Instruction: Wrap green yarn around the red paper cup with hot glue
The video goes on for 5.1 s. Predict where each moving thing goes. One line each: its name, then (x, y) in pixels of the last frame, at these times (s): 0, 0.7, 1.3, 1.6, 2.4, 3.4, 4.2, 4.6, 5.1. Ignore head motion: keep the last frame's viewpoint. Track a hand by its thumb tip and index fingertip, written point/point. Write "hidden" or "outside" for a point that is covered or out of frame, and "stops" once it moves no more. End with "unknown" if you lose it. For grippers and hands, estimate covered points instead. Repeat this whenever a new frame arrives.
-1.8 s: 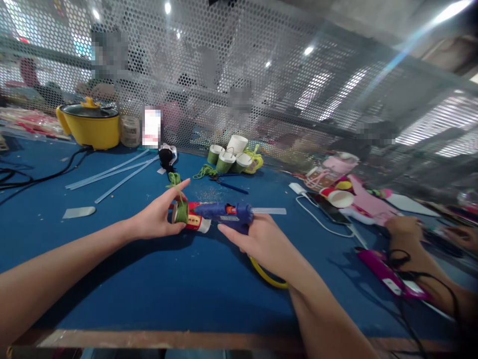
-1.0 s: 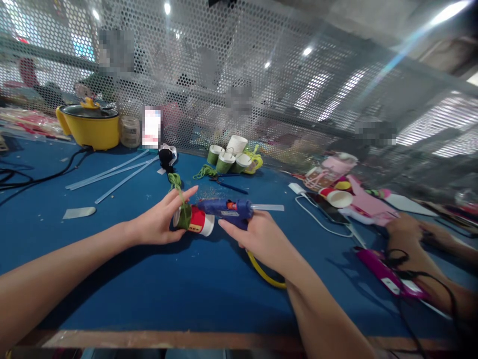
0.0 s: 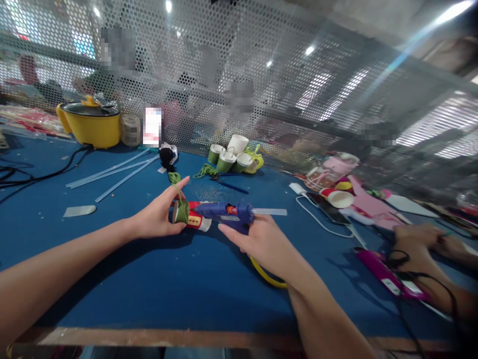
red paper cup wrapped in green yarn: (191, 218) (190, 217) (195, 217) (195, 216) (195, 225) (203, 233) (199, 233) (198, 232) (195, 231)
blue hot glue gun: (228, 212) (228, 214) (229, 203) (243, 185) (240, 204) stops
left hand: (183, 223)/(189, 179) (185, 220)/(188, 180) (185, 225)/(196, 180) (185, 223)/(190, 178) (189, 231)/(195, 183) (192, 239)/(200, 187) (195, 238)/(198, 190) (196, 231)/(196, 194) (193, 230)/(196, 194)
right hand: (222, 221)/(223, 228) (220, 223)/(224, 234) (219, 213)/(227, 225) (237, 190)/(238, 198) (182, 216)/(185, 209) (198, 207)/(200, 211) (199, 209)/(203, 214) (198, 209)/(203, 214) (196, 211)/(199, 216)

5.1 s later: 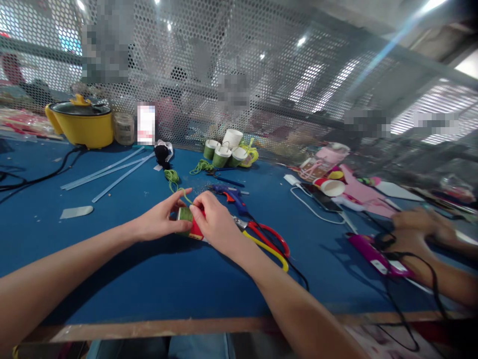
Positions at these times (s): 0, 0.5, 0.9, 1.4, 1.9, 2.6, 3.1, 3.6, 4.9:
blue hot glue gun: (233, 196) (233, 196) (233, 196) (233, 196) (233, 196) (233, 196) (232, 195) (232, 195) (228, 206)
left hand: (192, 225)/(193, 190) (190, 220)/(193, 189) (190, 222)/(195, 188) (191, 222)/(194, 189) (190, 223)/(193, 191) (192, 228)/(196, 194) (191, 231)/(196, 198) (189, 223)/(188, 177) (185, 217)/(183, 175)
right hand: (194, 206)/(197, 211) (194, 205)/(198, 211) (195, 203)/(198, 207) (195, 204)/(198, 210) (193, 206)/(196, 212) (195, 197)/(197, 201) (175, 170)/(178, 179) (231, 201)/(237, 203) (222, 218)/(222, 224)

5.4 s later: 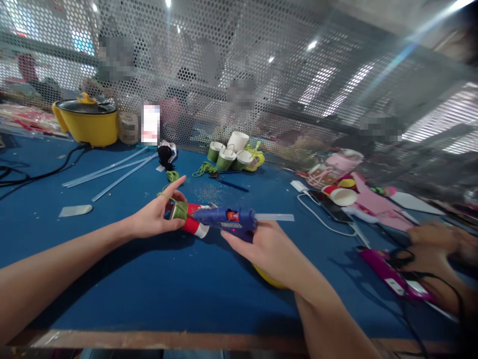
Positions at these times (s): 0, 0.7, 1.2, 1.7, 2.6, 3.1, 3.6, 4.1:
left hand: (185, 221)/(185, 178) (182, 227)/(190, 181) (182, 225)/(191, 180) (183, 230)/(196, 183) (184, 231)/(199, 184) (184, 229)/(194, 181) (183, 228)/(191, 179) (184, 226)/(187, 178)
right hand: (225, 229)/(232, 242) (225, 223)/(224, 229) (226, 227)/(227, 234) (227, 222)/(221, 222) (227, 223)/(225, 228) (228, 224)/(226, 230) (228, 229)/(236, 245) (227, 233)/(235, 249)

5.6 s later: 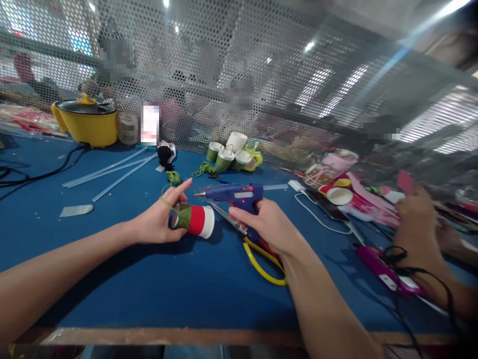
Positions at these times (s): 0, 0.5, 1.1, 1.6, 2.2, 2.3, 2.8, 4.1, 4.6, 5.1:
red paper cup wrapped in green yarn: (194, 219) (193, 217) (189, 219) (195, 221) (198, 226) (199, 226) (198, 229) (196, 230) stops
blue hot glue gun: (237, 194) (236, 192) (242, 204) stops
left hand: (184, 227)/(193, 178) (185, 224)/(187, 177) (186, 225)/(188, 177) (187, 227)/(193, 185) (189, 232)/(196, 183) (189, 233)/(197, 183) (188, 236)/(200, 187) (194, 236)/(196, 183) (190, 229)/(193, 183) (188, 227)/(192, 185)
right hand: (228, 208)/(235, 214) (229, 195)/(236, 206) (178, 212)/(178, 205) (193, 195)/(198, 202) (191, 198)/(198, 206) (191, 199)/(198, 207) (193, 202)/(197, 210) stops

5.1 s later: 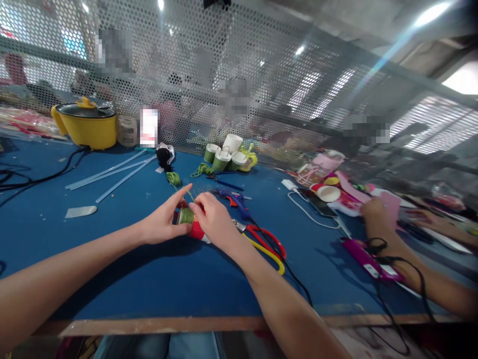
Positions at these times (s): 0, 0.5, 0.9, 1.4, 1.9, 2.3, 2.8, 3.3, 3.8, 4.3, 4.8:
red paper cup wrapped in green yarn: (193, 226) (195, 227) (198, 228) (202, 233) (201, 231) (198, 222) (194, 217) stops
blue hot glue gun: (235, 197) (235, 197) (235, 197) (235, 197) (235, 197) (235, 201) (243, 191) (234, 206) (231, 210) stops
left hand: (190, 225)/(192, 185) (189, 227)/(192, 185) (190, 232)/(196, 199) (191, 238)/(206, 213) (193, 237)/(200, 208) (188, 230)/(197, 197) (186, 222)/(192, 193) (184, 219)/(189, 192) (185, 219)/(188, 191) (185, 221)/(190, 191) (185, 222)/(192, 191)
right hand: (192, 204)/(198, 212) (193, 203)/(199, 211) (196, 199)/(200, 205) (194, 192)/(200, 198) (227, 178)/(223, 185) (236, 209)/(234, 207) (229, 204)/(230, 205) (223, 217)/(230, 229) (222, 221)/(226, 229) (223, 220)/(225, 226) (224, 222)/(228, 229)

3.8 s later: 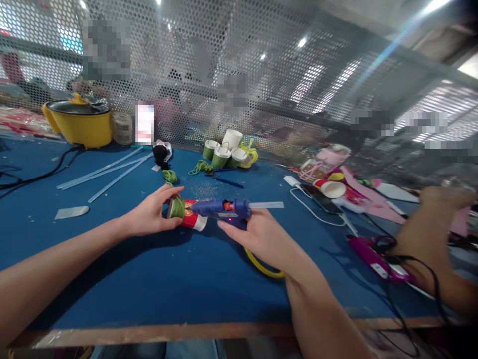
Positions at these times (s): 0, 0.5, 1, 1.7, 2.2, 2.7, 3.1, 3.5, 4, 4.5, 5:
left hand: (181, 218)/(185, 189) (181, 221)/(187, 189) (181, 221)/(189, 189) (181, 224)/(193, 190) (180, 226)/(195, 190) (180, 226)/(195, 191) (181, 225)/(193, 190) (182, 225)/(190, 188) (181, 224)/(188, 188) (182, 224)/(190, 188) (181, 226)/(195, 188)
right hand: (220, 221)/(224, 228) (221, 219)/(223, 225) (222, 222)/(226, 229) (224, 219)/(232, 232) (225, 215)/(229, 224) (225, 215)/(230, 226) (224, 220)/(228, 229) (224, 222)/(227, 231) (222, 226)/(236, 240) (224, 222)/(226, 230) (223, 215)/(230, 225)

